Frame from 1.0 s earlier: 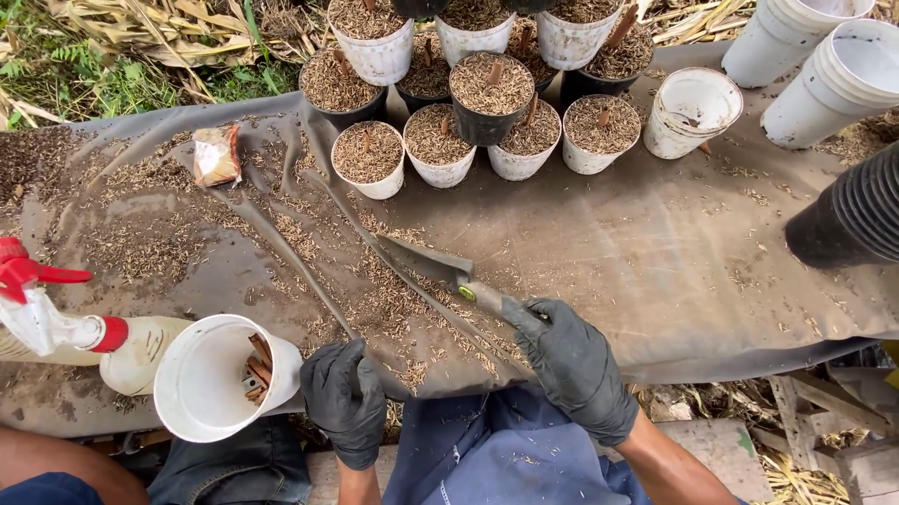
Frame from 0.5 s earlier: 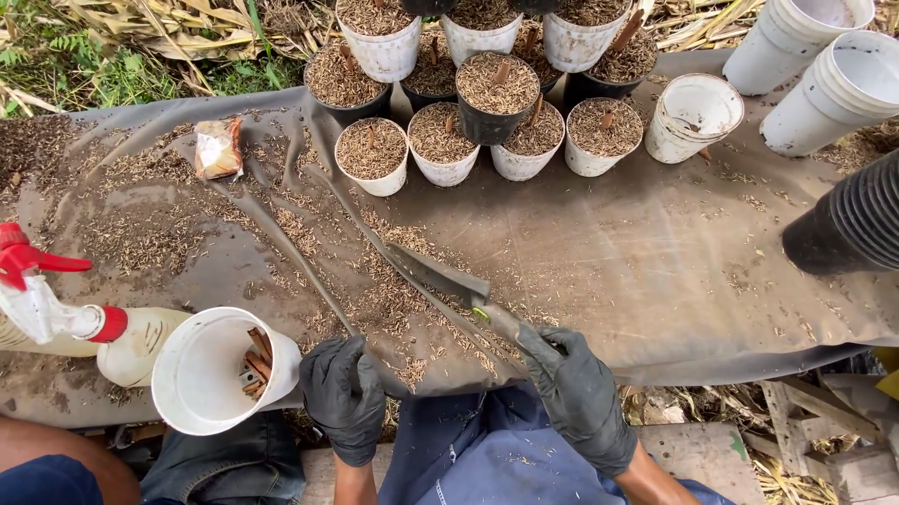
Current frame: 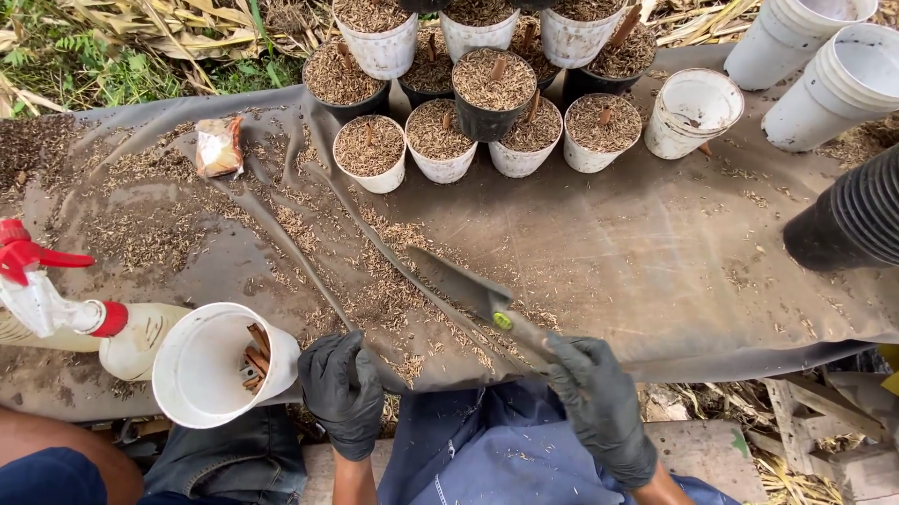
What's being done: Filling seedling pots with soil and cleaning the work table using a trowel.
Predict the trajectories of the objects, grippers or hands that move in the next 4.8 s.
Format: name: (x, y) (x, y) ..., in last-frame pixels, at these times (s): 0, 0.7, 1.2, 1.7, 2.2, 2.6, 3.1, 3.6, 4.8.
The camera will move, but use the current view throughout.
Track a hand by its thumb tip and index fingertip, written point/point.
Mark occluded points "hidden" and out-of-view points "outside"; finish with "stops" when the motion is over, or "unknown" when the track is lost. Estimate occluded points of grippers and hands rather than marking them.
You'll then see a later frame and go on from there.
metal hand trowel with green spot on handle: (487, 304) (578, 344) (466, 292) (569, 272) (651, 153) (638, 139) (639, 127) (665, 129) (716, 125)
left hand: (355, 354)/(356, 338) (418, 261)/(397, 218) (425, 240)/(429, 220) (400, 326)/(387, 284) (394, 331)/(384, 293) stops
right hand: (553, 367)/(547, 336) (677, 385)/(662, 352) (517, 331)/(509, 309) (646, 322)/(641, 295) (743, 198)/(740, 179) (718, 179)/(724, 152) (716, 155)/(719, 134) (756, 164)/(755, 140) (808, 156)/(802, 138)

